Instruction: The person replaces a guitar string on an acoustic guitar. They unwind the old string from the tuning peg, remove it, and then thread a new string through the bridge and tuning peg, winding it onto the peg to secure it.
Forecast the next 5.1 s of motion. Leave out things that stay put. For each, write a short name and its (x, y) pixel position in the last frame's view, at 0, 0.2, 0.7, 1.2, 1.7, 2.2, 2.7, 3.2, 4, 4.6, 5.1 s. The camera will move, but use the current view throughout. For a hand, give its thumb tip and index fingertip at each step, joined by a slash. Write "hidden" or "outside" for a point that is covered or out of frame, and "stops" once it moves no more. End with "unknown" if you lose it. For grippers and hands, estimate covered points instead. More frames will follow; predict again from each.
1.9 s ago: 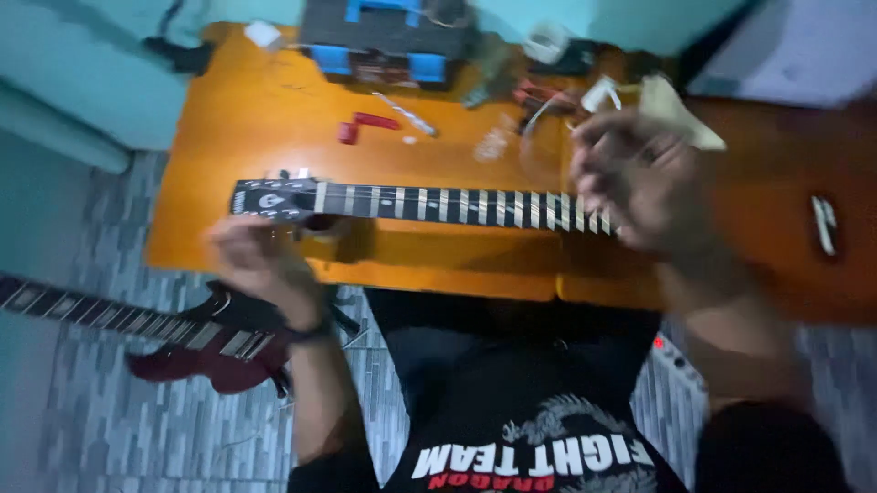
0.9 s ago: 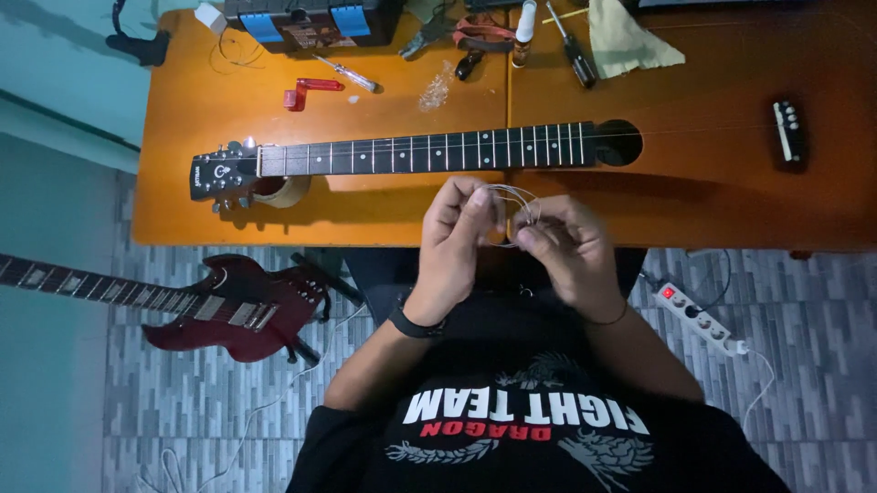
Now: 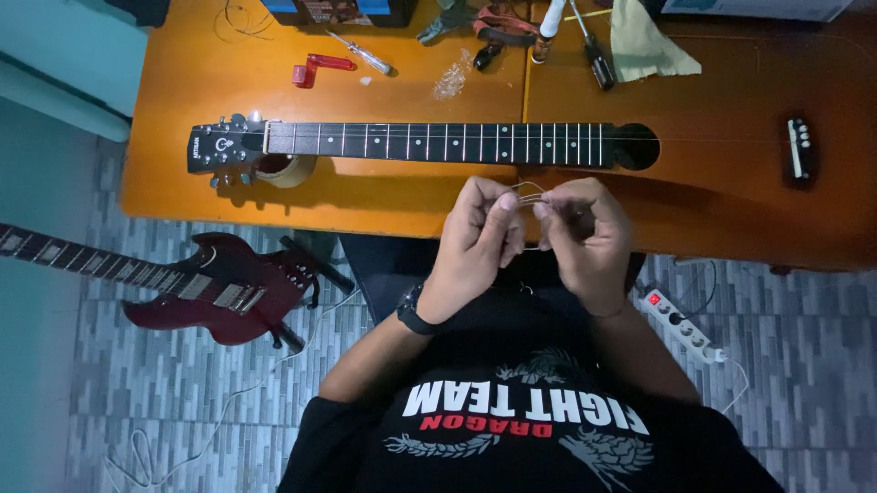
thin metal guitar string: (529, 205) (528, 203) (530, 227) (508, 219) (533, 234) (507, 211) (506, 217) (500, 212) (509, 201) (483, 220) (515, 201)
left hand: (504, 199)/(519, 205) (518, 202)/(527, 204) (512, 224)/(515, 239) (482, 208)/(489, 211) (505, 230)/(513, 232) (468, 201)/(483, 204) (465, 199)/(477, 199) (464, 196)/(478, 200) (504, 238)/(499, 241) (478, 210)/(467, 175) (471, 224)/(473, 222)
right hand: (540, 207)/(546, 198) (548, 191)/(560, 184) (548, 204)/(558, 193) (521, 266)/(524, 268) (538, 212)/(550, 207) (541, 218)/(551, 214) (543, 215)/(525, 202) (520, 226)/(523, 207) (540, 198)/(543, 196) (517, 217)/(519, 215) (550, 188)/(553, 184)

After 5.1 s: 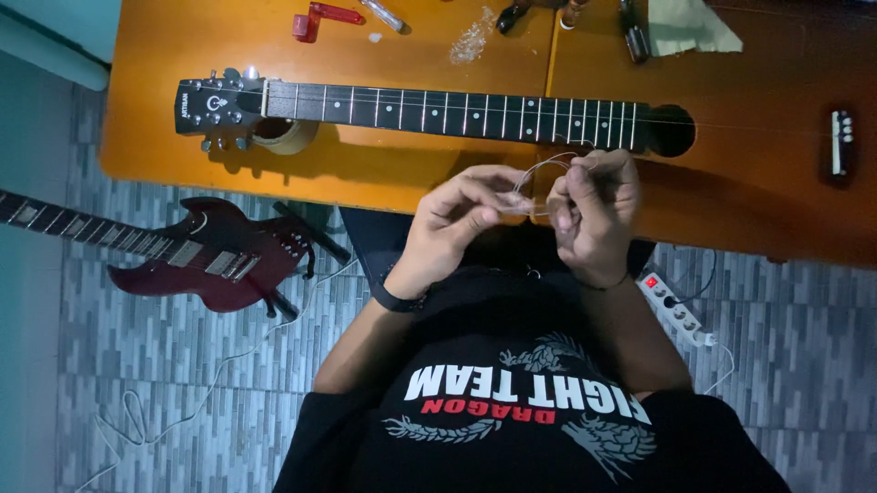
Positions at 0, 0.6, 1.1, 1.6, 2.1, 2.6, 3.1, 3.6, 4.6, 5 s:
thin metal guitar string: (543, 185) (530, 185) (519, 184) (518, 184) (521, 182) (517, 182) (513, 184) (525, 204) (499, 161) (522, 185)
left hand: (496, 209)/(498, 207) (516, 202)/(513, 204) (503, 190)/(497, 195) (501, 182)/(497, 189) (496, 183)/(494, 193) (492, 170)/(502, 173) (474, 172)/(492, 179) (501, 172)/(511, 178) (458, 144)/(472, 147) (505, 164)/(501, 140)
right hand: (579, 171)/(582, 167) (563, 175)/(568, 172) (546, 180)/(549, 176) (543, 176)/(543, 172) (553, 180)/(557, 180) (551, 178)/(549, 172) (561, 186)/(560, 189) (525, 203)/(526, 198) (551, 181)/(540, 150) (556, 180)/(536, 157)

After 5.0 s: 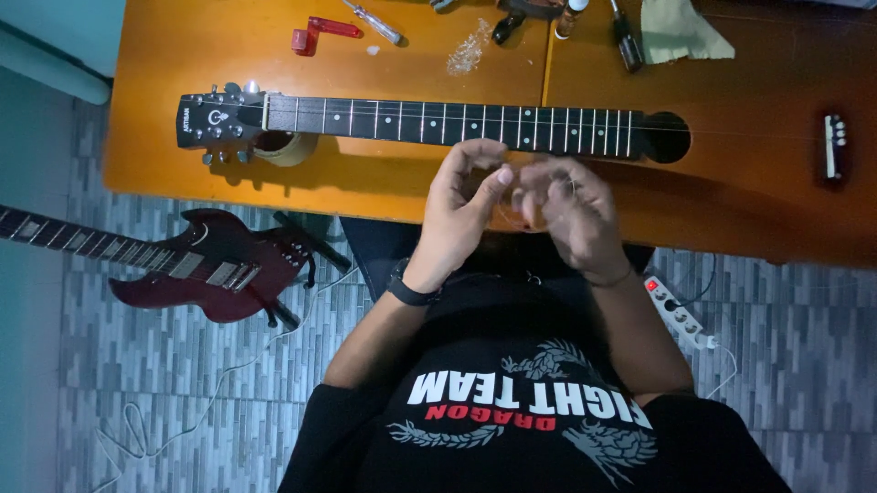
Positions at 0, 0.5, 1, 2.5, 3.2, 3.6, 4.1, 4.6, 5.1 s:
thin metal guitar string: (521, 192) (552, 219) (551, 205) (511, 159) (515, 175) (529, 194) (536, 190) (519, 193) (524, 207)
left hand: (504, 172)/(500, 148) (536, 204)/(527, 157) (497, 176)/(501, 172) (477, 168)/(495, 163) (506, 188)/(462, 165) (495, 191)/(462, 170) (498, 191)/(471, 174) (479, 168)/(487, 160) (512, 184)/(518, 175)
right hand: (554, 186)/(534, 163) (632, 203)/(581, 188) (694, 204)/(623, 222) (534, 196)/(521, 182) (598, 181)/(555, 208) (620, 183)/(565, 185) (603, 181)/(584, 185) (581, 248)/(583, 265) (513, 213)/(511, 200)

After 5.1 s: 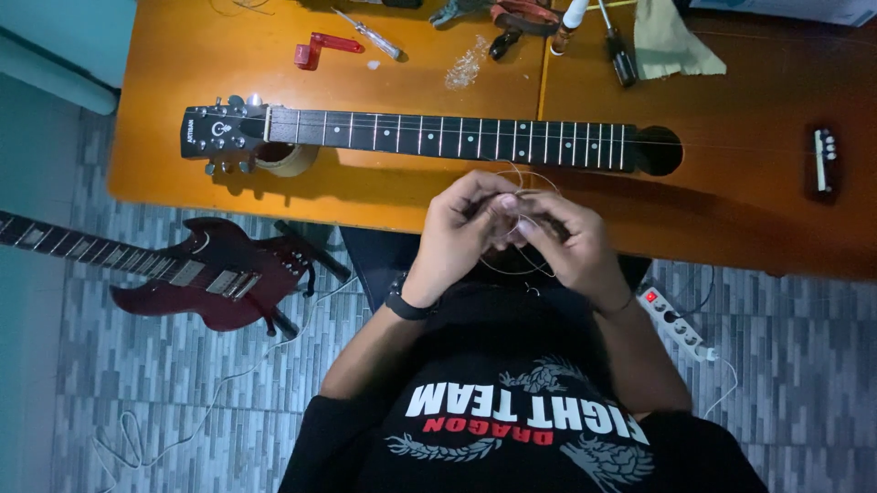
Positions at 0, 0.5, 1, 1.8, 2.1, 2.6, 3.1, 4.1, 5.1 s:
thin metal guitar string: (521, 219) (525, 222) (514, 253) (504, 208) (485, 189) (527, 178) (500, 182) (519, 169) (536, 179)
left hand: (509, 196)/(515, 187) (517, 202)/(522, 196) (524, 235)/(530, 220) (473, 187)/(487, 182) (449, 175)/(437, 127) (427, 165)/(442, 162) (449, 150)/(454, 107) (409, 123)/(474, 131) (464, 138)/(513, 149)
right hand: (510, 225)/(508, 212) (545, 207)/(543, 205) (534, 219)/(527, 212) (588, 248)/(578, 277) (599, 253)/(572, 256) (776, 202)/(777, 209) (683, 259)/(591, 246) (621, 158)/(642, 131) (628, 192)/(608, 197)

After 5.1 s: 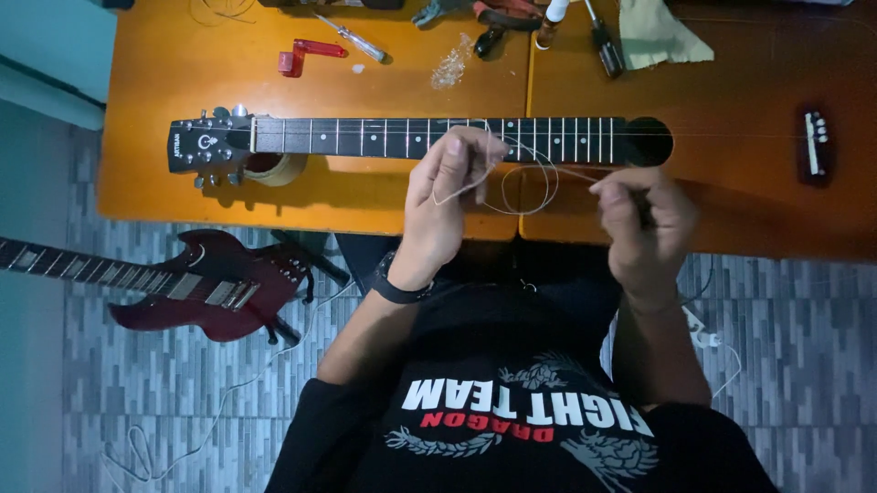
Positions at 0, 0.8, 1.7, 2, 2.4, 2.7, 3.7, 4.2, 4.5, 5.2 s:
thin metal guitar string: (523, 178) (503, 235) (515, 195) (525, 220) (480, 206) (479, 181) (759, 62) (722, 53) (707, 53) (735, 57)
left hand: (448, 141)/(499, 150) (517, 208)/(517, 238) (521, 265)/(505, 265) (495, 262)/(481, 266) (442, 200)/(441, 176) (405, 176)/(401, 187) (536, 56)/(524, 66) (530, 66)/(513, 68) (517, 70)/(504, 76) (547, 111)/(524, 119)
right hand: (617, 187)/(597, 192) (543, 173)/(528, 171) (575, 170)/(561, 171) (680, 109)/(667, 106) (699, 155)/(689, 178) (825, 143)/(823, 140) (840, 109)/(842, 114) (840, 103)/(840, 117) (833, 115)/(826, 127) (847, 132)/(837, 132)

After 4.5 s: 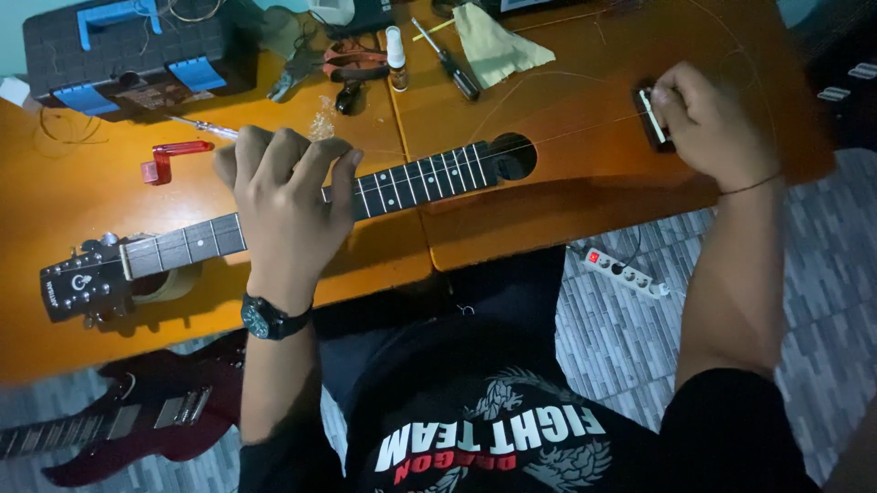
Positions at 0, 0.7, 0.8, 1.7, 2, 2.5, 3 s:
thin metal guitar string: (528, 77) (552, 74) (555, 74) (518, 90) (504, 87) (424, 137) (384, 121)
left hand: (353, 145)/(344, 152) (392, 176)/(374, 189) (391, 177)/(375, 189) (370, 180)/(366, 184) (378, 157)/(376, 164) (344, 128)/(353, 124) (338, 120)/(340, 121)
right hand: (659, 94)/(660, 103) (678, 102)/(671, 104) (681, 104)/(669, 106) (653, 125)/(662, 118) (589, 107)/(577, 89) outside (349, 0)/(346, 15)

